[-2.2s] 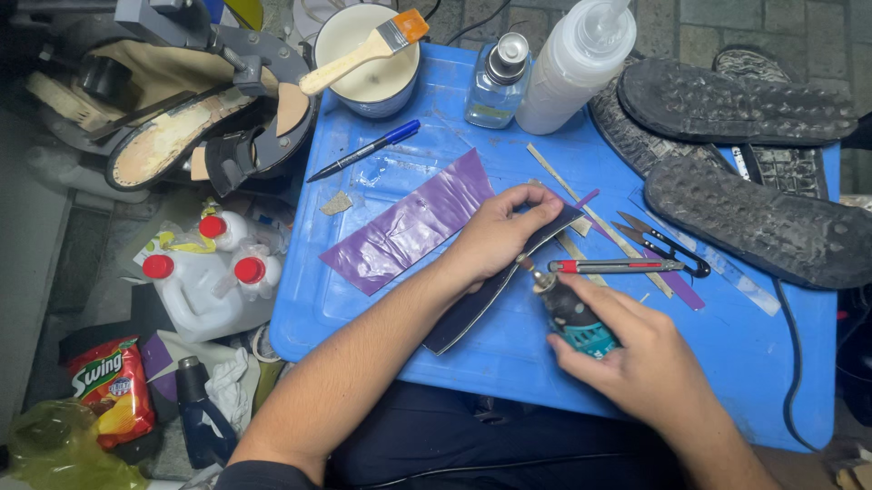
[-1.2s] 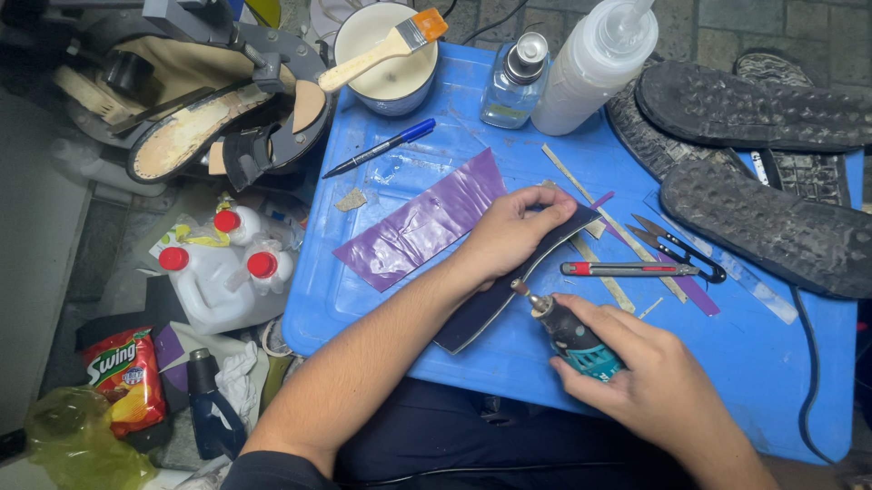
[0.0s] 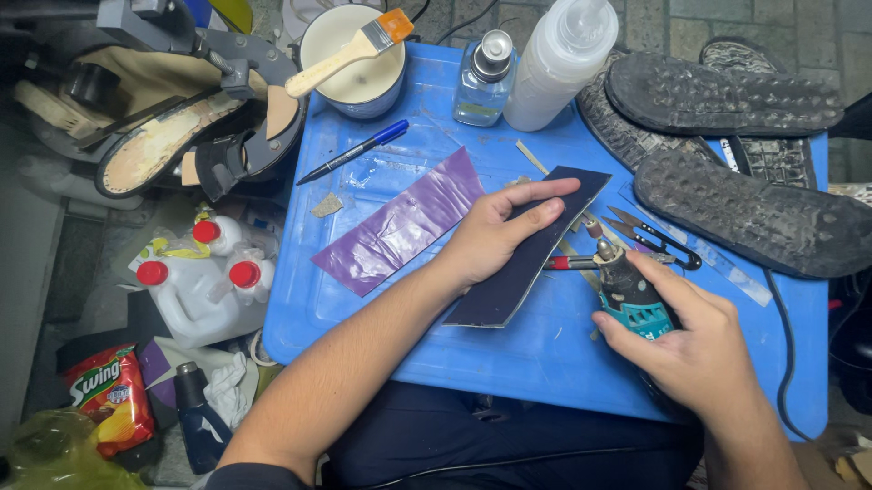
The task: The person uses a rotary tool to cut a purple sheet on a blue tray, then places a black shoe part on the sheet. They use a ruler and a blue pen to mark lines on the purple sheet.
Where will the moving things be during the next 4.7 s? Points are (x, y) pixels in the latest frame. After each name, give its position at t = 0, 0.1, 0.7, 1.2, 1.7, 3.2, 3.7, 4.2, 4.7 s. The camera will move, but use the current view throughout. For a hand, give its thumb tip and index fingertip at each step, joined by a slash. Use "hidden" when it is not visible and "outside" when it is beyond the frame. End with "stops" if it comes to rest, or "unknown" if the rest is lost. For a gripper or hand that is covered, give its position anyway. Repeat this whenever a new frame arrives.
teal rotary tool: (640, 313) (633, 309) (619, 304) (604, 320) (610, 320) (577, 361) (575, 368) (573, 371) (566, 375)
right hand: (603, 324)/(629, 253) (597, 319)/(622, 249) (580, 314)/(603, 246) (570, 339)/(588, 264) (575, 335)/(596, 258) (541, 372)/(550, 299) (539, 382)/(547, 306) (539, 381)/(546, 307) (530, 389)/(535, 314)

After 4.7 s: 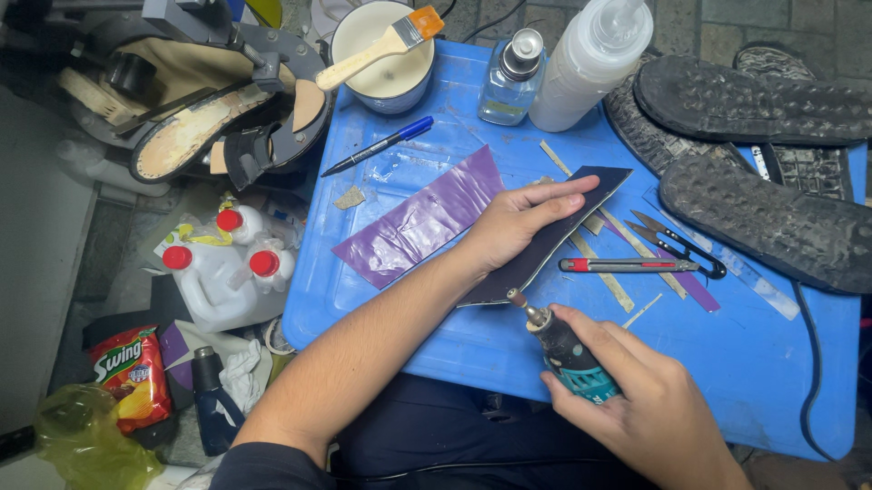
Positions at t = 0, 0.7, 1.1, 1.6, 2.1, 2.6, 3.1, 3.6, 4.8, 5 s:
teal rotary tool: (586, 374) (595, 365) (606, 362) (591, 384) (707, 285) (690, 264) (627, 304) (407, 279) (378, 176) (379, 174)
purple sheet with black backing: (542, 242) (543, 243) (542, 242) (543, 245) (541, 245) (523, 249) (523, 249) (521, 252) (795, 223) (673, 207)
left hand: (578, 201)/(593, 184) (579, 201)/(596, 184) (576, 202)/(591, 185) (581, 207)/(598, 184) (556, 248)/(576, 189) (647, 374)/(623, 315) (626, 388)/(581, 294) (383, 342)/(372, 261) (357, 232)/(352, 155) (364, 225)/(354, 149)
right hand: (547, 386)/(557, 311) (558, 373)/(573, 300) (566, 371)/(585, 295) (555, 401)/(561, 324) (739, 250)/(709, 212) (755, 225)/(697, 197) (681, 304)/(635, 243) (565, 296)/(561, 236) (807, 235)/(797, 237) (715, 211)/(711, 204)

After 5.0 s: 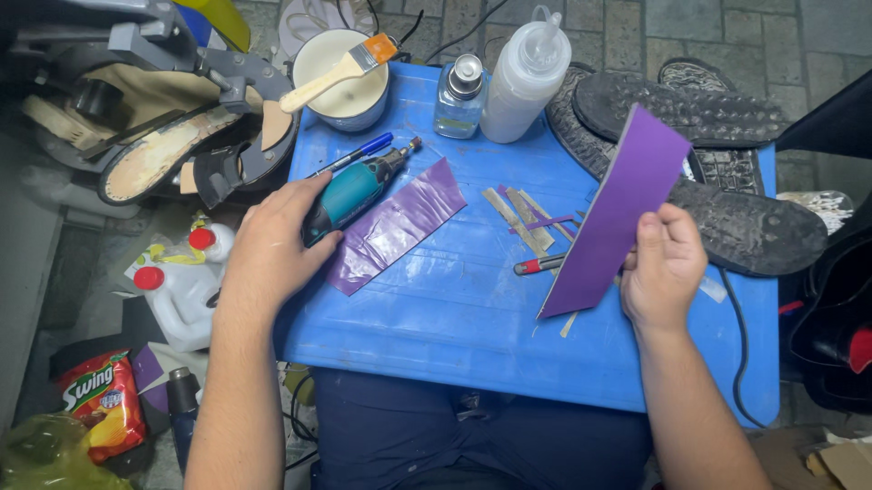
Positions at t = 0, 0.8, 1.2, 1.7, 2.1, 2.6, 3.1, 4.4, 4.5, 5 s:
teal rotary tool: (350, 193) (387, 178) (370, 186) stops
purple sheet with black backing: (617, 215) (526, 288) (525, 289) (475, 299) (432, 303) (434, 302) (467, 304) (461, 316) stops
red and grey utility knife: (548, 263) (570, 265) (579, 267) (574, 276) (595, 263) (598, 261) (591, 261) (593, 269) stops
left hand: (337, 240)/(326, 171) (382, 208)/(381, 166) (532, 259)/(494, 214) (477, 274)/(483, 233) (469, 296)/(490, 267) (507, 328)/(510, 278) (529, 336)/(532, 302) (325, 320)/(328, 308) (215, 251)/(222, 249) (208, 187)/(194, 193)
right hand: (650, 217)/(646, 211) (556, 265)/(560, 250) (578, 279)/(569, 263) (571, 287)/(566, 263) (584, 270)/(585, 244) (591, 265)/(592, 245) (582, 270)/(582, 254) (538, 336)/(542, 316) (530, 349)/(537, 317) (506, 355)/(504, 325)

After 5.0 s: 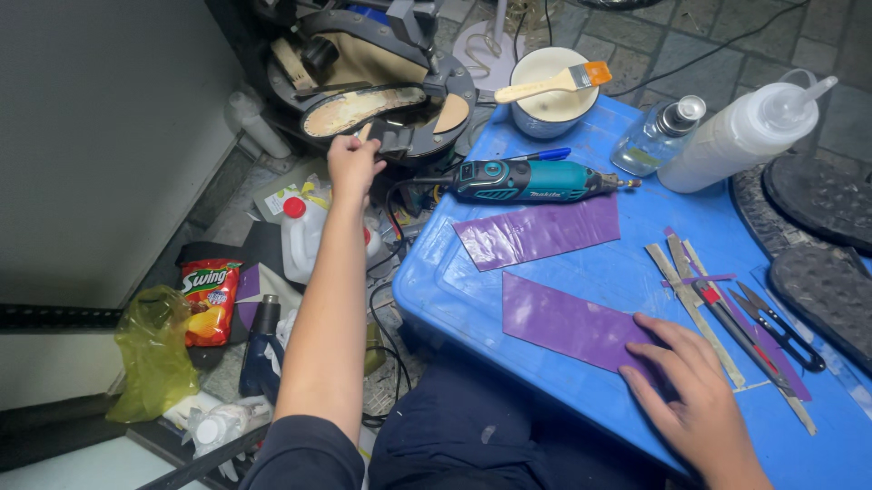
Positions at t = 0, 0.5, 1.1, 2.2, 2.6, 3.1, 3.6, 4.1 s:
black shoe strap with buckle: (398, 139) (555, 370) (582, 323) (593, 321) stops
left hand: (377, 139)/(364, 142) (496, 312)/(500, 299) (551, 271)/(561, 260) (590, 347)/(617, 312) (595, 352)/(621, 318) (600, 357)/(618, 317) (603, 356)/(619, 316) (571, 348)/(621, 317)
right hand: (625, 375)/(634, 344) (699, 397)/(699, 313) (648, 363)/(648, 352) (658, 337)/(662, 310) (653, 342)/(661, 313) (689, 346)/(692, 317) (648, 368)/(664, 327) (633, 378)/(648, 333)

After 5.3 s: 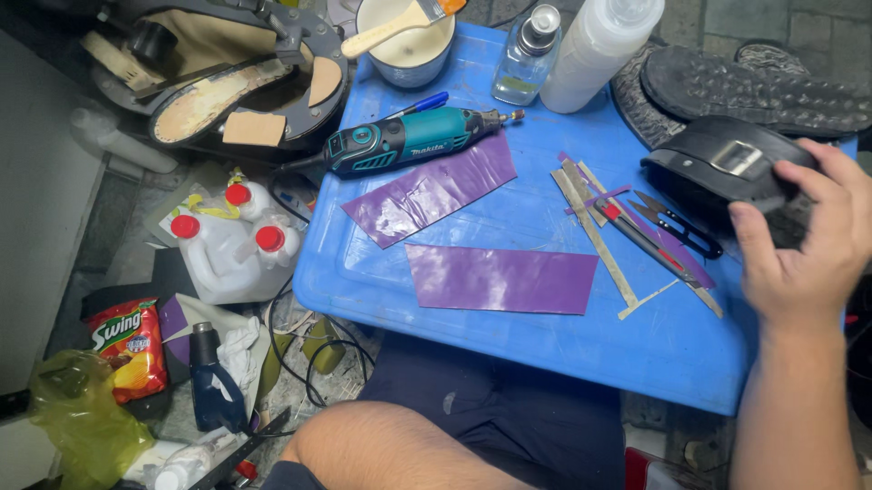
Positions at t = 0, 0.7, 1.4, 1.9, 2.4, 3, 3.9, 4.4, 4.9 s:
black shoe strap with buckle: (725, 161) (639, 233) (627, 170) (627, 161) stops
clear plastic ruler: hidden (778, 257) (759, 247) (821, 270) (818, 273) (717, 214) (549, 211) (556, 217) (555, 209)
blue-capped marker pen: hidden hidden hidden hidden hidden hidden hidden (824, 306) (792, 274)
left hand: (553, 479)/(583, 481) (579, 248)/(598, 205) (622, 173)/(633, 138) (738, 279)/(794, 238) (769, 255)/(792, 251) (689, 241)/(696, 220) (529, 234)/(522, 209) (558, 247)/(568, 209) (609, 277)/(616, 251)
right hand: (732, 210)/(780, 177) (784, 276)/(800, 255) (762, 287)/(784, 280) (837, 304)/(848, 302) outside (783, 317)/(793, 309) outside (790, 275)/(806, 237) (742, 259)/(723, 253)

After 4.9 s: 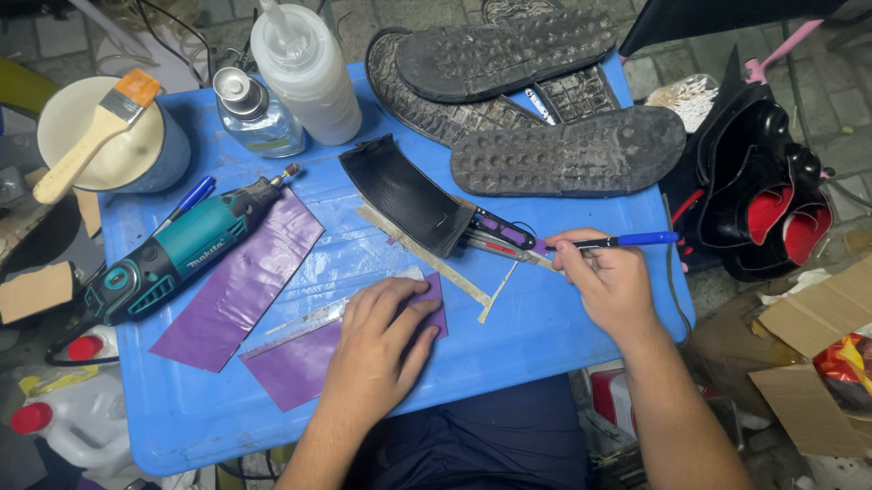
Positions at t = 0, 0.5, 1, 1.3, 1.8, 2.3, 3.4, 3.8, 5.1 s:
clear plastic ruler: (334, 310) (337, 311) (338, 312) (333, 317) (283, 363) stops
blue-capped marker pen: (174, 214) (174, 214) (174, 214) (174, 214) (174, 214) (200, 225) (208, 268) (345, 264) (323, 291)
blue-capped marker pen: (609, 242) (617, 236) (610, 244) (640, 256) (635, 196) (657, 210) (574, 245) (461, 264) (496, 343)
black studded shoe sole: (568, 154) (568, 154) (568, 154) (568, 154) (566, 181) (581, 172) (533, 155) (549, 175) (549, 175)
left hand: (435, 334)/(431, 305) (436, 333)/(434, 306) (437, 335)/(436, 310) (433, 341)/(429, 314) (422, 299)/(416, 268) (183, 230)/(167, 221) (164, 284)/(185, 252) (352, 293)/(336, 267) (442, 394)/(428, 384)
right hand: (562, 245)/(549, 242) (566, 245)/(563, 237) (564, 250)/(564, 243) (592, 224)/(581, 208) (585, 223)/(620, 175) (600, 229)/(647, 205) (540, 204)/(554, 188) (471, 256)/(480, 198) (488, 324)/(479, 344)

